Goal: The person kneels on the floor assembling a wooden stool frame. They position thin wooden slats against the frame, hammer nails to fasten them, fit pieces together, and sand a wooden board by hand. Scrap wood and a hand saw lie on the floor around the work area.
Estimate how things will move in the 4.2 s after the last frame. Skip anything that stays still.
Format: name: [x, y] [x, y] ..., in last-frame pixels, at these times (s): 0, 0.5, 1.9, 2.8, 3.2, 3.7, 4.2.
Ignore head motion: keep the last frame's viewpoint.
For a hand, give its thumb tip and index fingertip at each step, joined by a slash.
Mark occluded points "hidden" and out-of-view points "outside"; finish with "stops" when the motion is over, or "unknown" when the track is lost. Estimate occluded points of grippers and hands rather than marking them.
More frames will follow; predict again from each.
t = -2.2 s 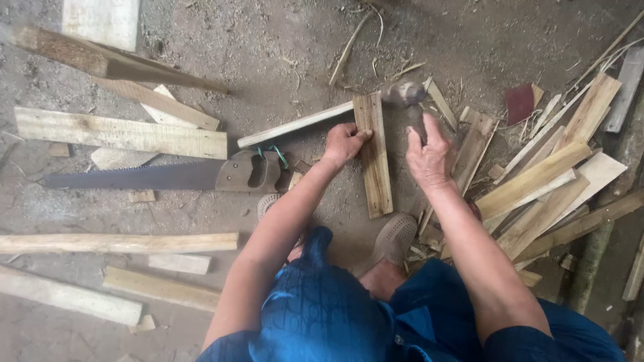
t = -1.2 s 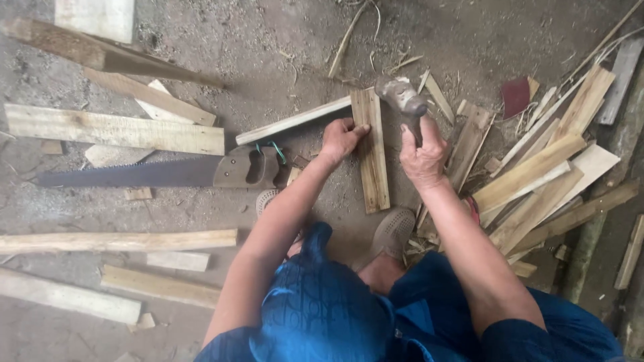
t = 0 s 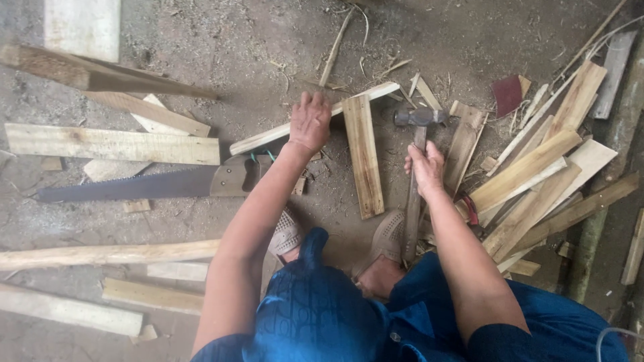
hammer with wooden handle: [419, 151] [403, 170] stops
two wooden slats nailed together: [350, 123] [348, 122] [379, 93] [377, 81] [379, 79] [384, 79] [385, 75]
left hand: [321, 121]/[326, 107] [323, 139]/[333, 111] [360, 144]/[357, 130] [356, 135]/[357, 122] [352, 132]/[353, 119] [356, 133]/[358, 123] [353, 123]/[355, 113]
right hand: [410, 146]/[411, 145] [416, 124]/[410, 129] [382, 71]/[386, 55] [377, 62]/[382, 43] [383, 57]/[388, 40] [384, 59]/[389, 43] [389, 53]/[391, 35]

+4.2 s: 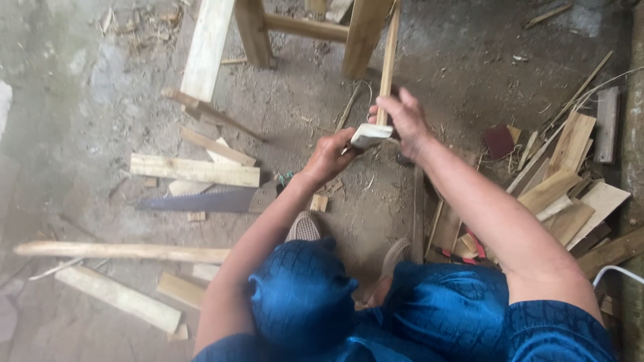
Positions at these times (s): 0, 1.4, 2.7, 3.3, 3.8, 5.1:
two wooden slats nailed together: [380, 113] [383, 100] [375, 98] [374, 95] [380, 99] [369, 102]
left hand: [361, 150]/[361, 142] [368, 13]/outside [389, 30]/outside [384, 28]/outside [400, 31]/[352, 24] [393, 65]/[378, 60]
right hand: [378, 96]/[384, 88] [383, 100]/[382, 79] [376, 107]/[379, 81] [376, 103]/[374, 78] [382, 103]/[386, 81] [409, 116]/[419, 107]

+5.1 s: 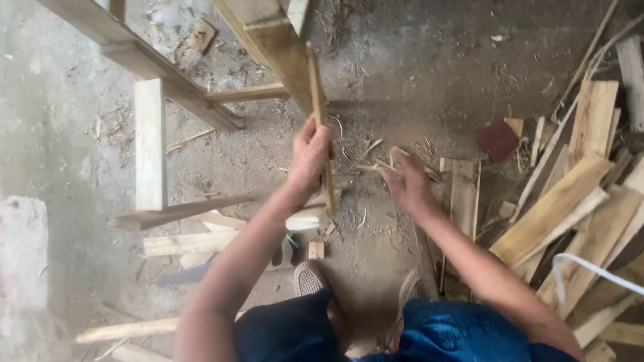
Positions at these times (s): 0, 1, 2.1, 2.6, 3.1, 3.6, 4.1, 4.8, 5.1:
two wooden slats nailed together: [324, 161] [341, 159] [339, 163] [342, 154] [339, 149] [324, 158] stops
left hand: [335, 124]/[326, 114] [289, 60]/[281, 29] [287, 68]/[286, 49] [296, 49]/[279, 40] [293, 43]/[279, 36] [297, 50]/[279, 36] [321, 71]/[269, 38] [322, 70]/[273, 41] [307, 58]/[274, 35]
right hand: [375, 159]/[386, 143] [327, 107]/[326, 91] [326, 115]/[324, 97] [329, 108]/[327, 93] [326, 108]/[325, 90] [315, 112]/[318, 93] [315, 112]/[319, 90] [314, 112]/[316, 94] [311, 124]/[315, 95]

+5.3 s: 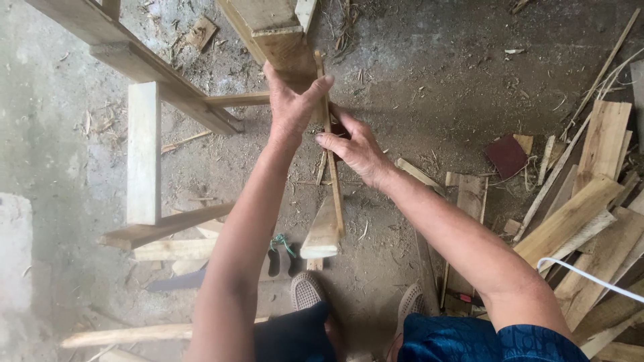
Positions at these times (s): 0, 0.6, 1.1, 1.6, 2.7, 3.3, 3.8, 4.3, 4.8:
two wooden slats nailed together: [333, 176] [324, 176] [328, 175] [312, 178] [324, 178] [332, 162] [332, 149] [324, 159] [323, 180]
left hand: [330, 79]/[286, 49] [327, 78]/[277, 45] [318, 84]/[277, 49] [321, 64]/[273, 46] [333, 82]/[273, 42] [351, 69]/[267, 44] [342, 69]/[285, 35] [337, 77]/[284, 39] [332, 100]/[284, 60]
right hand: [321, 141]/[322, 103] [310, 146]/[320, 102] [316, 149]/[314, 108] [417, 176]/[414, 158] [334, 214]/[327, 210] [455, 256]/[466, 241] [427, 301]/[422, 281] [457, 263]/[450, 257] [381, 181]/[380, 171]

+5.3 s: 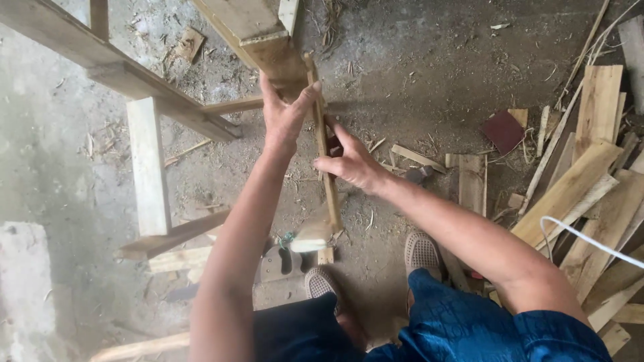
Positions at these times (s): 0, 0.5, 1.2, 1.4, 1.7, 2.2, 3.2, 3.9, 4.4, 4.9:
two wooden slats nailed together: [326, 173] [328, 170] [351, 177] [351, 182] [350, 187] [359, 176] [350, 166] stops
left hand: [319, 87]/[273, 58] [322, 67]/[263, 77] [358, 115]/[341, 108] [361, 130]/[354, 124] [359, 137]/[340, 124] [313, 101]/[264, 77] [298, 70]/[279, 62] [300, 66]/[281, 58] [333, 90]/[261, 55] [312, 93]/[282, 71]
right hand: [317, 163]/[313, 131] [318, 165]/[319, 115] [336, 168]/[334, 124] [340, 182]/[336, 139] [341, 184]/[342, 138] [350, 168]/[350, 125] [336, 158]/[337, 120] [337, 162]/[339, 123] stops

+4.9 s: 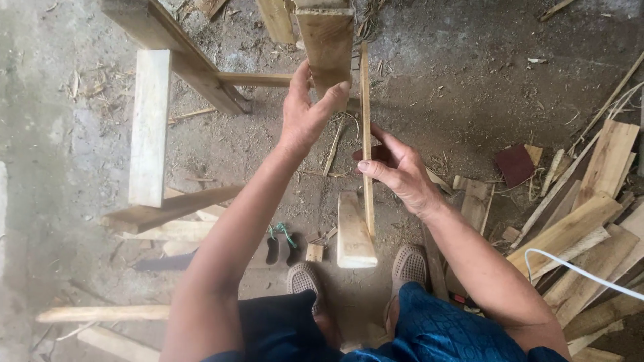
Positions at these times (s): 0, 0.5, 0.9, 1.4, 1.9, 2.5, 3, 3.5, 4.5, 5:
hammer with wooden handle: [433, 241] [433, 241] [433, 241] [433, 241] [433, 241] [424, 220] [423, 214] [437, 211] [430, 157] [411, 131]
two wooden slats nailed together: [367, 176] [365, 176] [368, 177] [368, 176] [362, 171] [360, 163] [367, 151] [361, 159] [352, 163] [354, 161]
left hand: [345, 89]/[313, 57] [384, 119]/[359, 104] [382, 114]/[374, 116] [378, 112]/[371, 115] [376, 105]/[371, 112] [373, 104]/[372, 100] [382, 97]/[376, 102] [378, 102]/[375, 107] [371, 103]/[368, 111] [371, 104]/[371, 110]
right hand: [364, 167]/[366, 122] [358, 163]/[365, 125] [358, 167]/[361, 130] [359, 165]/[362, 128] [398, 165]/[403, 145] [410, 217]/[431, 201] [417, 227]/[434, 199] [439, 224]/[445, 202] [421, 135]/[412, 139] [410, 109]/[398, 114]

